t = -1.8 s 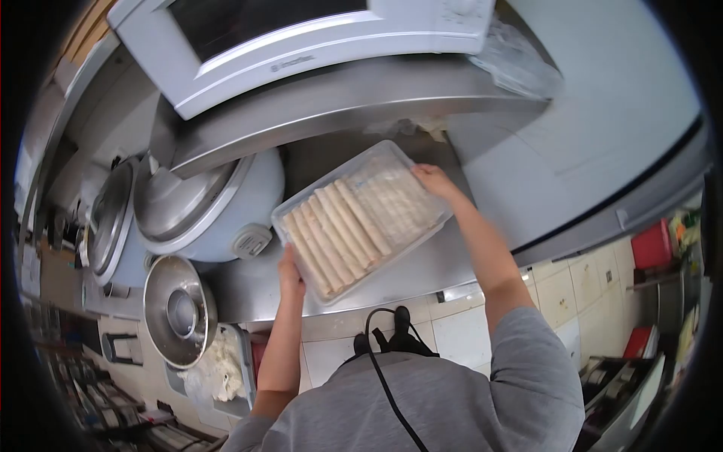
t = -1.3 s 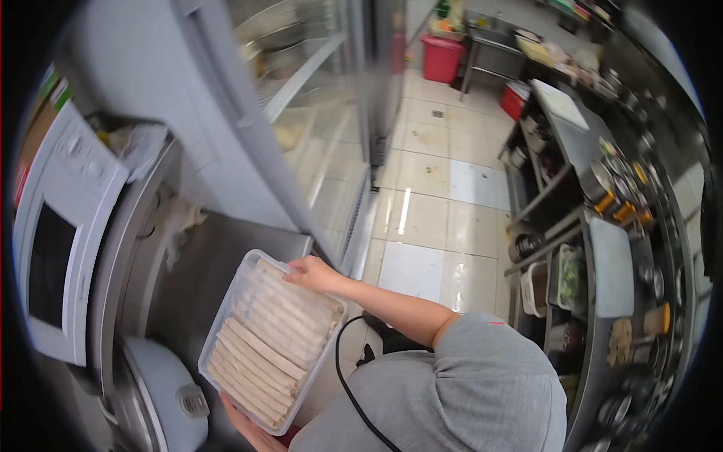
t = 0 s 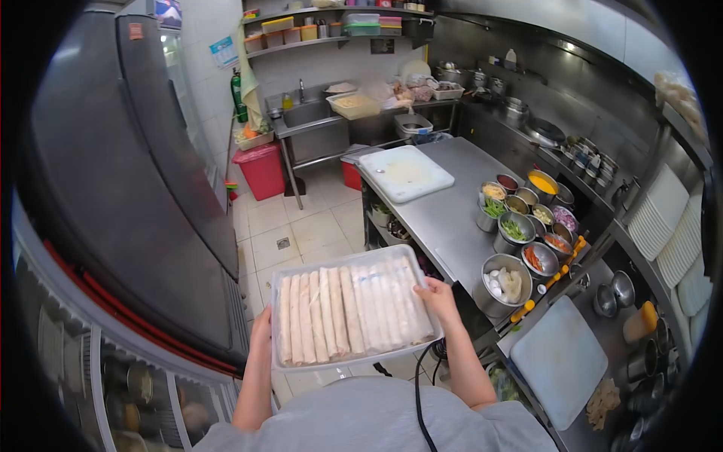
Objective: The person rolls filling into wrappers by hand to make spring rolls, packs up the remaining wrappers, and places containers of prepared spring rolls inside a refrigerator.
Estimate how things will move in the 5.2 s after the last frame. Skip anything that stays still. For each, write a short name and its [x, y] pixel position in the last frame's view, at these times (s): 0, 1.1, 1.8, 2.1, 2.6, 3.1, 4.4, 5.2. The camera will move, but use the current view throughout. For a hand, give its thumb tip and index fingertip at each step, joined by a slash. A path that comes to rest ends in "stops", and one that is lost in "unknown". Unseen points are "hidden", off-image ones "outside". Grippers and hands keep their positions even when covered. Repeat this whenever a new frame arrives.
clear container of beige spring rolls with plastic sheet: [351, 307] [412, 176] [406, 162] stops
clear container heaped with white spring rolls: hidden hidden hidden hidden [154, 274] [154, 274] [164, 271] [172, 271]
translucent plastic lid: hidden hidden hidden hidden [147, 277] [147, 277] [147, 277] [150, 257]
gray refrigerator door: [107, 203] [107, 203] [106, 219] [100, 209] [168, 219] [194, 411] [140, 300] [140, 300]
left hand: [269, 305]/[282, 304] [314, 141]/[310, 141] [148, 138]/[138, 135] [138, 136]/[131, 134] [230, 120]/[213, 123] [320, 239]/[313, 270] [172, 282]/[175, 288] [177, 283]/[178, 288]
right hand: [415, 289]/[418, 282] [448, 171]/[454, 176] [294, 111]/[294, 105] [250, 118]/[249, 114] [215, 161]/[209, 161] [175, 242]/[174, 247] [164, 235]/[161, 237] [161, 215]/[158, 217]

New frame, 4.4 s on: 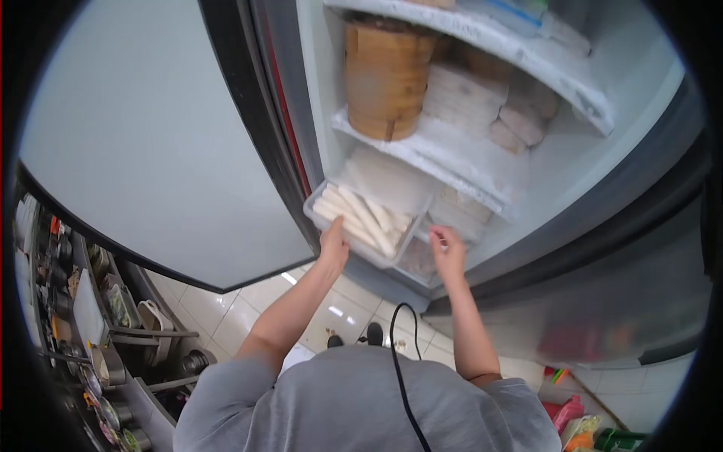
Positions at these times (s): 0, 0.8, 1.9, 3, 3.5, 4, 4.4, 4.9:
clear container heaped with white spring rolls: [371, 209] [363, 224] [364, 210] [355, 225] [360, 247] [231, 413] [157, 450] [121, 439]
translucent plastic lid: [384, 177] [372, 189] [487, 99] [521, 69] stops
left hand: [341, 215]/[342, 216] [338, 221]/[339, 221] [339, 220]/[344, 224] [322, 256]/[324, 253] [305, 276]/[313, 272] [211, 423]/[215, 414] outside outside
right hand: [430, 238]/[431, 229] [418, 241]/[400, 228] [536, 193]/[533, 173] [402, 158]/[406, 154] [398, 175]/[398, 182] [249, 290]/[251, 292] [151, 349]/[156, 351] [110, 374]/[113, 372]

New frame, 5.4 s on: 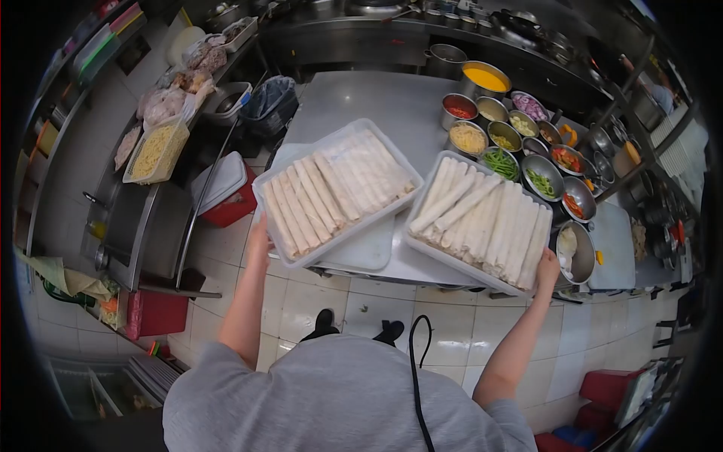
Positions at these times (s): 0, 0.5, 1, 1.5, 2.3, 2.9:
clear container of beige spring rolls with plastic sheet: [337, 190] [320, 205] [288, 240] [307, 283] [269, 427] outside
clear container heaped with white spring rolls: [480, 223] [229, 194] stops
left hand: [270, 215]/[273, 218] [240, 202]/[256, 204] [219, 201]/[234, 206] [285, 214]/[295, 228] [250, 390]/[248, 390] [248, 446]/[248, 442]
right hand: [546, 248]/[546, 249] [367, 193]/[383, 182] [326, 262]/[339, 258] [275, 354]/[288, 360] outside [107, 437]/[123, 449]

